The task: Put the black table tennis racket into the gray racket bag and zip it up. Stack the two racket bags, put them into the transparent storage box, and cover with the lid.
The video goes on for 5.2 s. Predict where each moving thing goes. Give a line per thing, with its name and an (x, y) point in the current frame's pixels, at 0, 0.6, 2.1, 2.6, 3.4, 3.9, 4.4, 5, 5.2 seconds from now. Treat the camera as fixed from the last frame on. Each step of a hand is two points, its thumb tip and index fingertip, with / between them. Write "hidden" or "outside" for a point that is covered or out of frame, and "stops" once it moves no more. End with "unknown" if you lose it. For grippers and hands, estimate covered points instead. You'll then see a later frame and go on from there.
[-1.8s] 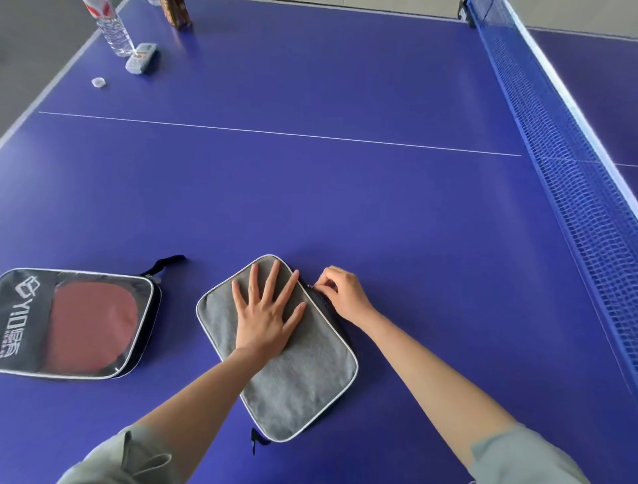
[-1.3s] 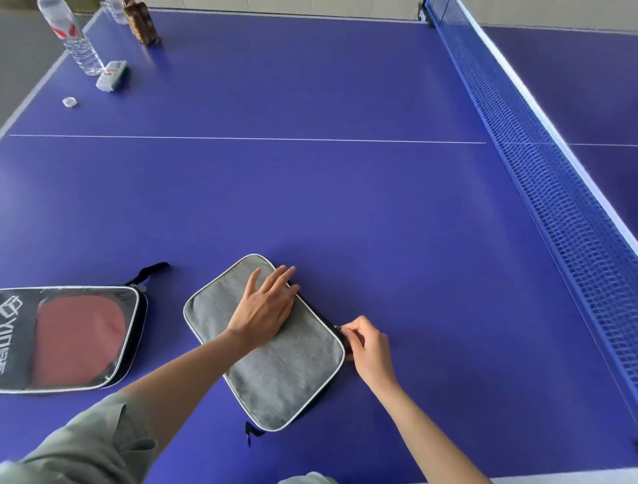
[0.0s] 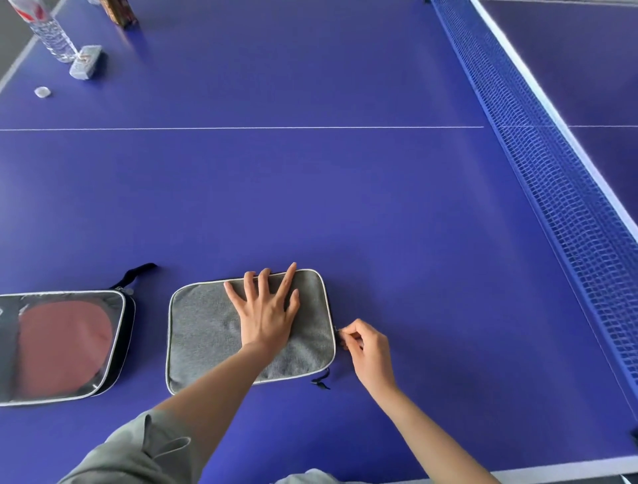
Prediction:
gray racket bag with white piping: (250, 331) (244, 335) (218, 318) (47, 303) outside outside outside outside (53, 384)
black racket bag with clear window showing a red racket: (45, 346) (45, 346) (45, 346) (45, 346) (45, 346) (45, 346) (42, 386) (49, 388) (91, 418)
left hand: (293, 291)/(290, 266) (289, 296)/(286, 267) (174, 340)/(167, 342) outside outside outside outside outside outside/(22, 392)
right hand: (345, 332)/(347, 341) (329, 375)/(325, 383) (268, 341)/(267, 332) (108, 324)/(104, 313) (29, 377)/(59, 372) (50, 382)/(113, 393) (14, 353)/(44, 379) (39, 368)/(68, 369) (100, 428)/(119, 416)

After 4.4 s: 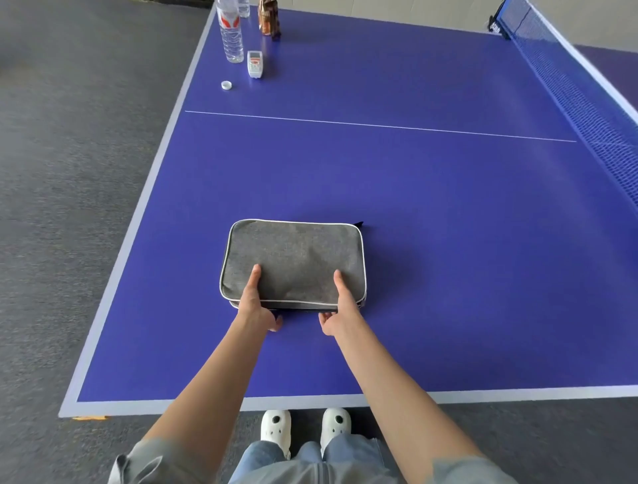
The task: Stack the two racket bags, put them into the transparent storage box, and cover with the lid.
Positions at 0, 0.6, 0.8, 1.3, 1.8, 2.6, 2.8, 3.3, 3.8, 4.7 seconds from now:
gray racket bag with white piping: (294, 262) (322, 262) (390, 284) outside outside outside outside outside outside outside
black racket bag with clear window showing a red racket: (296, 307) (315, 307) (370, 331) outside outside outside outside outside outside outside
left hand: (266, 260)/(262, 288) (295, 260)/(287, 279) (362, 280)/(347, 292) outside/(628, 446) outside outside outside outside outside outside
right hand: (332, 266)/(326, 294) (364, 274)/(356, 284) (431, 311)/(419, 312) outside outside outside outside outside outside outside

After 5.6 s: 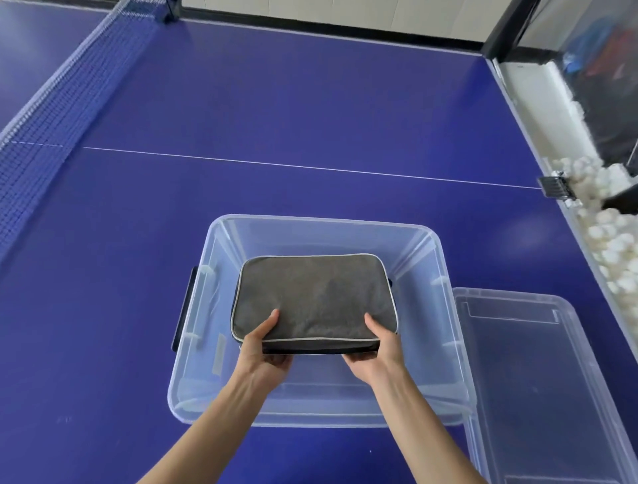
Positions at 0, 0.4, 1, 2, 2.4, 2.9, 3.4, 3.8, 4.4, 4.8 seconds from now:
gray racket bag with white piping: (314, 298) (316, 301) (323, 332) stops
black racket bag with clear window showing a red racket: (315, 350) (317, 353) (317, 386) stops
transparent storage box lid: (540, 394) (540, 394) (540, 394) (540, 394) (540, 394) (540, 394) (540, 394) (533, 399) (531, 394) (564, 364)
left hand: (287, 311)/(287, 320) (289, 310)/(284, 326) (305, 339)/(272, 275) (305, 386)/(314, 321) (326, 387)/(326, 326) (514, 359)/(503, 319) (525, 399)/(517, 365) (499, 400)/(486, 364) (505, 378)/(456, 355) (548, 357)/(492, 324)
right hand: (355, 312)/(356, 307) (353, 324)/(353, 331) (336, 320)/(356, 270) (330, 392)/(329, 327) (341, 378)/(340, 329) (497, 350)/(504, 309) (596, 401)/(590, 364) (591, 397)/(584, 366) (594, 381)/(597, 358) (636, 345)/(631, 322)

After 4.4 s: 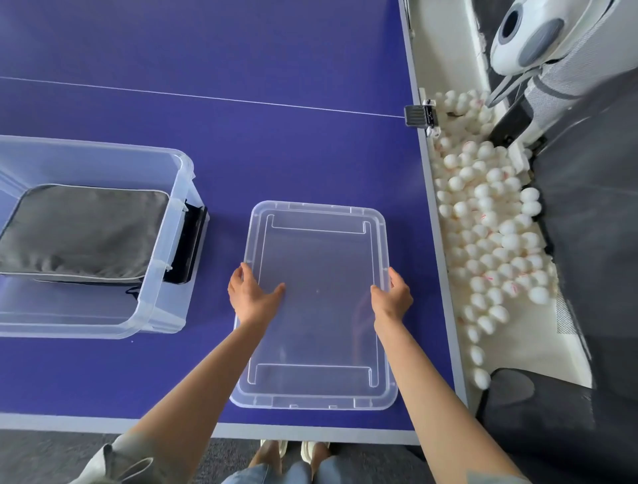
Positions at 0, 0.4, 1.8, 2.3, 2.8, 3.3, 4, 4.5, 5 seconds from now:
transparent storage box lid: (316, 300) (335, 268) (59, 247) (69, 239) (64, 239) (67, 237) (46, 237) stops
left hand: (282, 282)/(240, 262) (301, 255)/(247, 222) outside outside outside outside (3, 195)/outside outside outside
right hand: (378, 288)/(390, 269) (407, 249)/(412, 229) (53, 144)/(31, 132) (63, 136)/(43, 123) (64, 140)/(33, 125) (42, 157)/(30, 130) (28, 201)/(9, 181) (11, 205)/(23, 172) outside/(9, 170)

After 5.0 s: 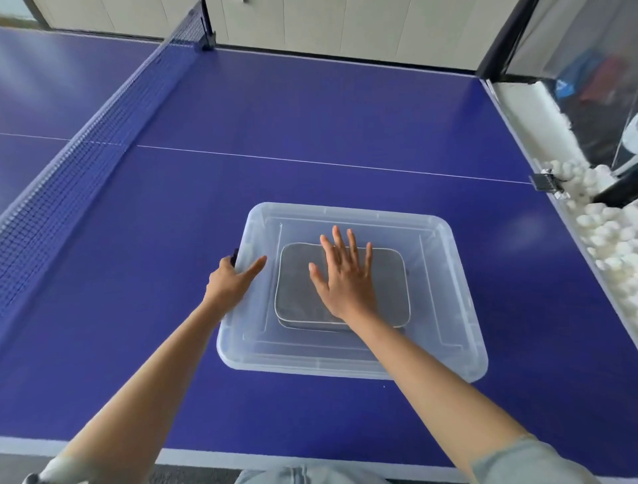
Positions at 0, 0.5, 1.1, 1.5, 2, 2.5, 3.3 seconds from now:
left hand: (264, 257)/(237, 262) (249, 252)/(232, 267) (248, 251)/(234, 261) (339, 260)/(338, 232) (366, 271)/(352, 235) stops
right hand: (313, 263)/(325, 235) (313, 263)/(324, 236) (313, 262)/(324, 236) (346, 252)/(341, 234) (441, 264)/(451, 275) (446, 272)/(454, 279) (446, 283)/(454, 250)

